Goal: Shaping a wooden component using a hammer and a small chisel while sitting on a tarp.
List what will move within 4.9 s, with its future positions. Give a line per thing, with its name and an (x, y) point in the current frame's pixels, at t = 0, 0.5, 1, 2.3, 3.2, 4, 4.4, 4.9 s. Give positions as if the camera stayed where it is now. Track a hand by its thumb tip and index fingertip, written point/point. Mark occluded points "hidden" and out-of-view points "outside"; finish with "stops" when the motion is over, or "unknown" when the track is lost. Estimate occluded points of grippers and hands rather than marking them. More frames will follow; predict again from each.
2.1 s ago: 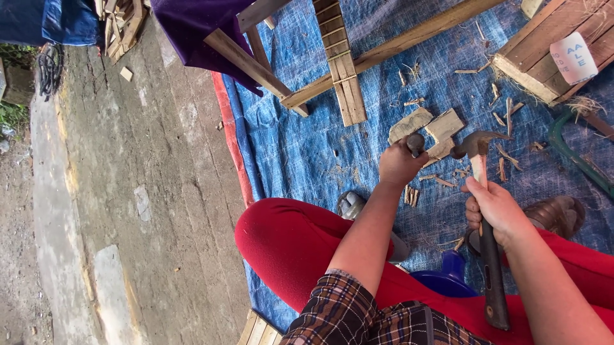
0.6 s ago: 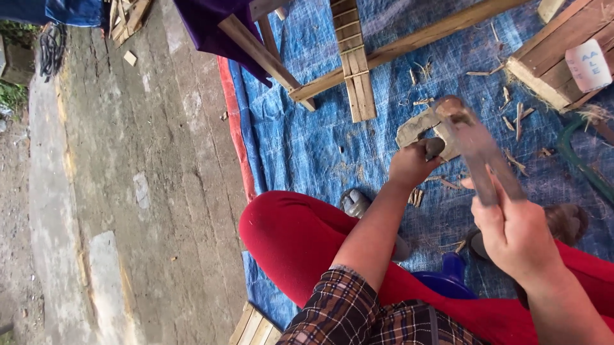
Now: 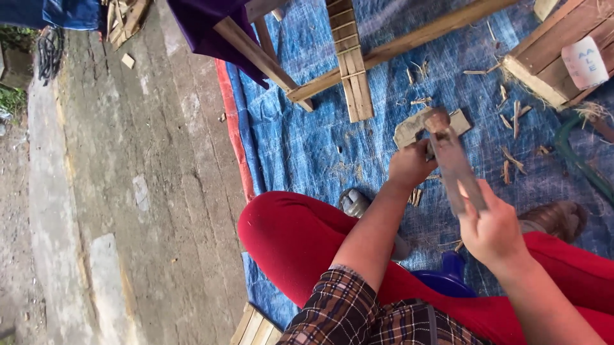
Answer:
claw hammer with black grip: (460, 177) (477, 198) (461, 199) (462, 200) (457, 184) (483, 196) (459, 200) (467, 200)
small chisel: (426, 150) (419, 143) (427, 151) (418, 150) (425, 154) (424, 149) (419, 152) (403, 149)
left hand: (438, 158)/(426, 152) (428, 156)/(416, 151) (441, 160)/(427, 150) (428, 159)/(424, 147) (433, 164)/(425, 157) (429, 160)/(422, 149) (429, 161)/(422, 155) (406, 151)/(406, 143)
right hand: (468, 207)/(462, 184) (468, 179)/(457, 192) (454, 180)/(448, 195) (454, 181)/(450, 196) (455, 185)/(455, 190) (477, 179)/(464, 192) (451, 181)/(446, 197) (464, 181)/(449, 195)

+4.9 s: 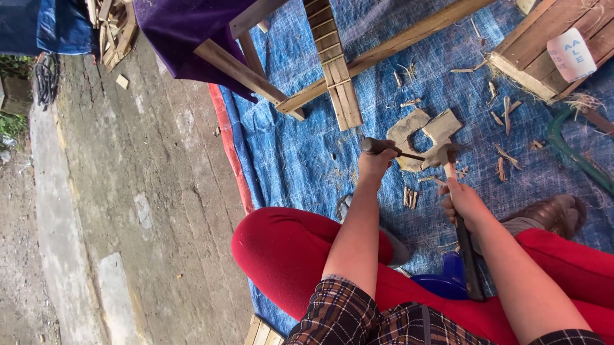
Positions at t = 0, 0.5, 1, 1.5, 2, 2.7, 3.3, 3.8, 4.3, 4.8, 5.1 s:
claw hammer with black grip: (457, 196) (461, 198) (459, 197) (475, 186) (455, 183) (477, 184) (488, 194) (491, 192) (489, 183) (458, 184) (445, 184)
small chisel: (390, 150) (406, 147) (411, 149) (416, 148) (418, 150) (416, 147) (386, 153) (401, 149) (412, 153) stops
left hand: (393, 152)/(393, 144) (418, 153)/(416, 149) (422, 158)/(422, 144) (423, 161)/(420, 144) (425, 162)/(420, 144) (423, 157)/(417, 142) (391, 154)/(387, 150) (413, 158)/(403, 161) (423, 161)/(414, 150) (425, 164)/(415, 149) (428, 162)/(418, 153)
right hand: (452, 178)/(439, 193) (457, 178)/(445, 194) (456, 178)/(446, 194) (469, 167)/(454, 180) (456, 190)/(452, 194) (476, 177)/(459, 188) (489, 173)/(471, 185) (490, 171)/(474, 184) (487, 178)/(462, 185) (458, 207)/(460, 209) (448, 195)/(449, 194)

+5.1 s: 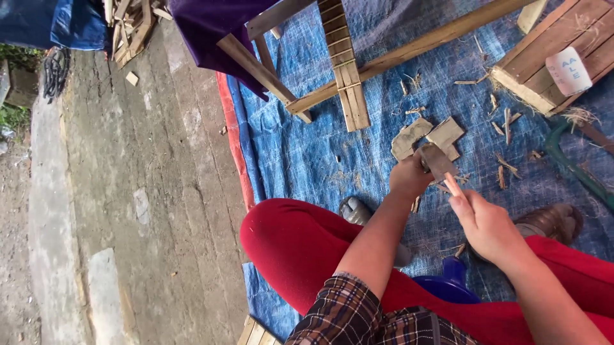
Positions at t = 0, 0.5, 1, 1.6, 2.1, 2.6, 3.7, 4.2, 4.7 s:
claw hammer with black grip: (456, 190) (458, 186) (464, 180) (501, 188) (521, 152) (538, 122) (592, 161) (587, 179) (536, 167)
small chisel: (423, 161) (424, 160) (426, 155) (424, 163) (430, 159) (443, 185) (444, 196) (451, 203) (440, 172)
left hand: (436, 170)/(426, 160) (436, 170)/(424, 157) (437, 167)/(422, 162) (434, 170)/(420, 152) (444, 171)/(430, 156) (450, 194)/(448, 187) (450, 206)/(452, 193) (461, 205)/(454, 199) (445, 171)/(442, 167)
right hand: (458, 201)/(458, 201) (463, 198)/(464, 194) (468, 201)/(460, 191) (504, 212)/(491, 197) unknown

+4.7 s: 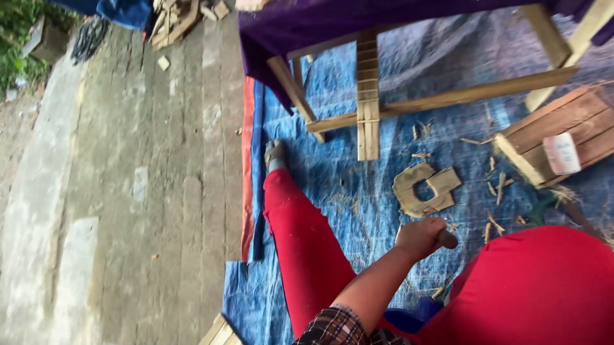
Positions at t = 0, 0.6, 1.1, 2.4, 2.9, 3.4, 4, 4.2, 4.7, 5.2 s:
claw hammer with black grip: (533, 265) (503, 247) (483, 245) (481, 249) (508, 231) (474, 228) (515, 239) (513, 238) (511, 239) (528, 209)
small chisel: (436, 236) (410, 196) (415, 201) (420, 202) (432, 204) (433, 203) (417, 192) (419, 194) (425, 197) (428, 202)
left hand: (442, 236)/(440, 232) (421, 202)/(418, 192) (420, 211)/(423, 196) (423, 214)/(428, 198) (430, 213)/(435, 201) (433, 209)/(439, 198) (421, 205)/(429, 193) (424, 204)/(425, 195) (424, 208)/(427, 193) (426, 212)/(430, 194)

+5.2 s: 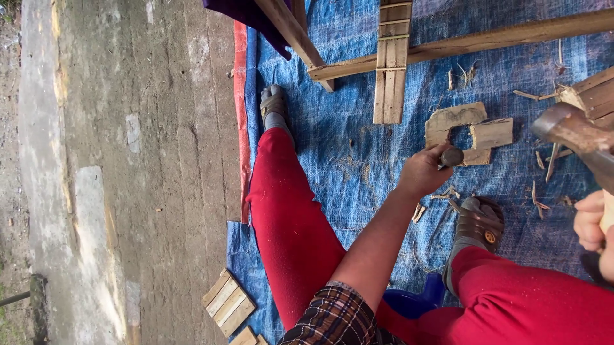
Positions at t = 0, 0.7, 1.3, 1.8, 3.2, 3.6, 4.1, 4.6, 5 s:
claw hammer with black grip: (593, 163) (497, 185) (562, 196) (554, 197) (513, 186) (503, 185) (549, 214) (547, 213) (544, 212)
small chisel: (449, 158) (446, 160) (438, 150) (442, 153) (451, 162) (449, 161) (439, 146) (439, 151) (441, 154)
right hand: (596, 218)/(574, 203) (515, 208)/(515, 199) (553, 221)/(536, 224) (548, 217)/(531, 225) (530, 212)/(540, 207) (525, 215)/(531, 210) (547, 236)/(532, 239) (543, 232)/(527, 239) (540, 232)/(525, 238)

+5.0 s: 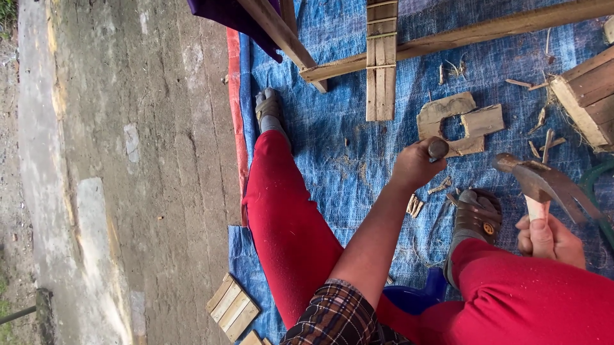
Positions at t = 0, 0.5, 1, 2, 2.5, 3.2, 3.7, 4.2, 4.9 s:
claw hammer with black grip: (538, 202) (586, 164) (571, 180) (557, 195) (553, 194) (532, 168) (531, 171) (513, 163) (487, 216)
small chisel: (436, 149) (444, 153) (448, 151) (440, 148) (442, 149) (452, 150) (453, 153) (449, 150) (426, 143)
left hand: (441, 164)/(442, 145) (443, 166)/(447, 145) (450, 165)/(451, 143) (445, 161)/(446, 144) (446, 162)/(448, 144) (450, 164)/(455, 145) (451, 165)/(455, 148) (445, 166)/(449, 147) (443, 154)/(433, 149)
right hand: (535, 222)/(521, 229) (575, 208)/(561, 201) (559, 191)/(567, 202) (552, 213)/(533, 222) (548, 213)/(529, 223) (541, 200)/(534, 192) (539, 208)/(529, 191) (527, 201)/(518, 202) (494, 242)/(493, 249)

